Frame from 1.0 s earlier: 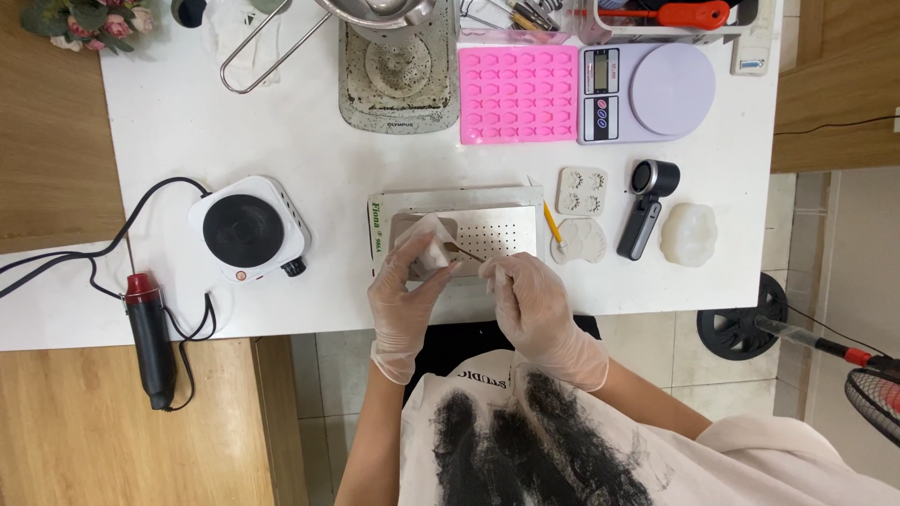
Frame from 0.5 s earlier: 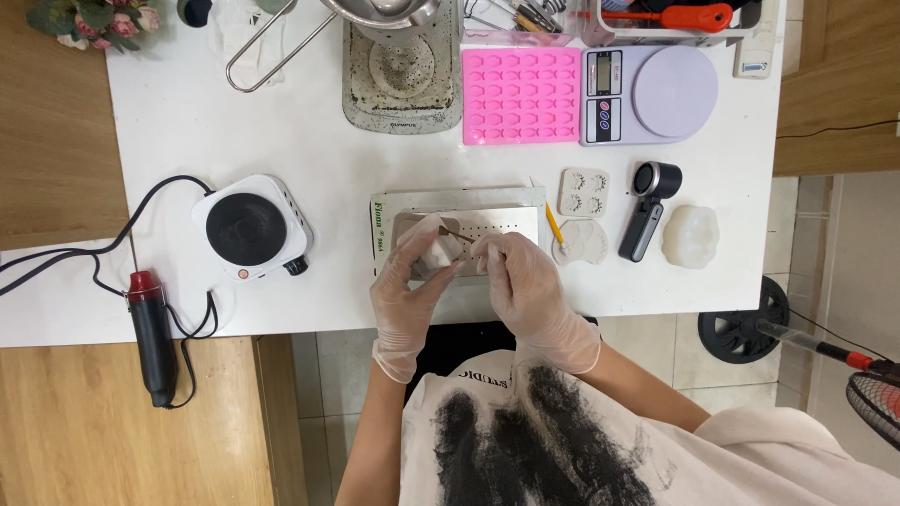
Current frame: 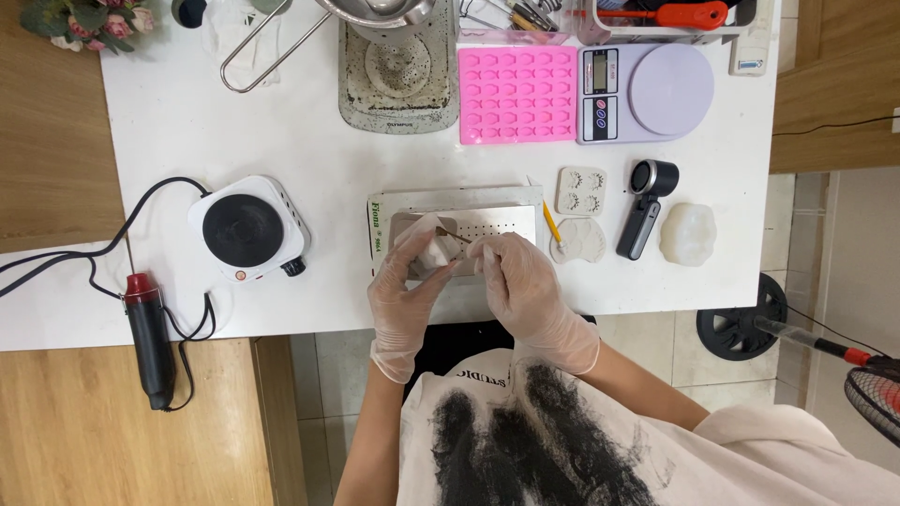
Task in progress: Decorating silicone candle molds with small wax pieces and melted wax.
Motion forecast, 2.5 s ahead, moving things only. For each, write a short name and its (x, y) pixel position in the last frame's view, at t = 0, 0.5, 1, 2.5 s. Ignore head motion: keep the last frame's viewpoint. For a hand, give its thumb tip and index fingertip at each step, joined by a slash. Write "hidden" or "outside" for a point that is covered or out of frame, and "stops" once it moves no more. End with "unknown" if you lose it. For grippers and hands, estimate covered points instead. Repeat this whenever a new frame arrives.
small gold metal spoon: (464, 240) (471, 243) (480, 226) (478, 218)
right hand: (488, 250)/(479, 250) (497, 250)/(490, 254) (536, 213)/(519, 226) (533, 191)/(516, 207)

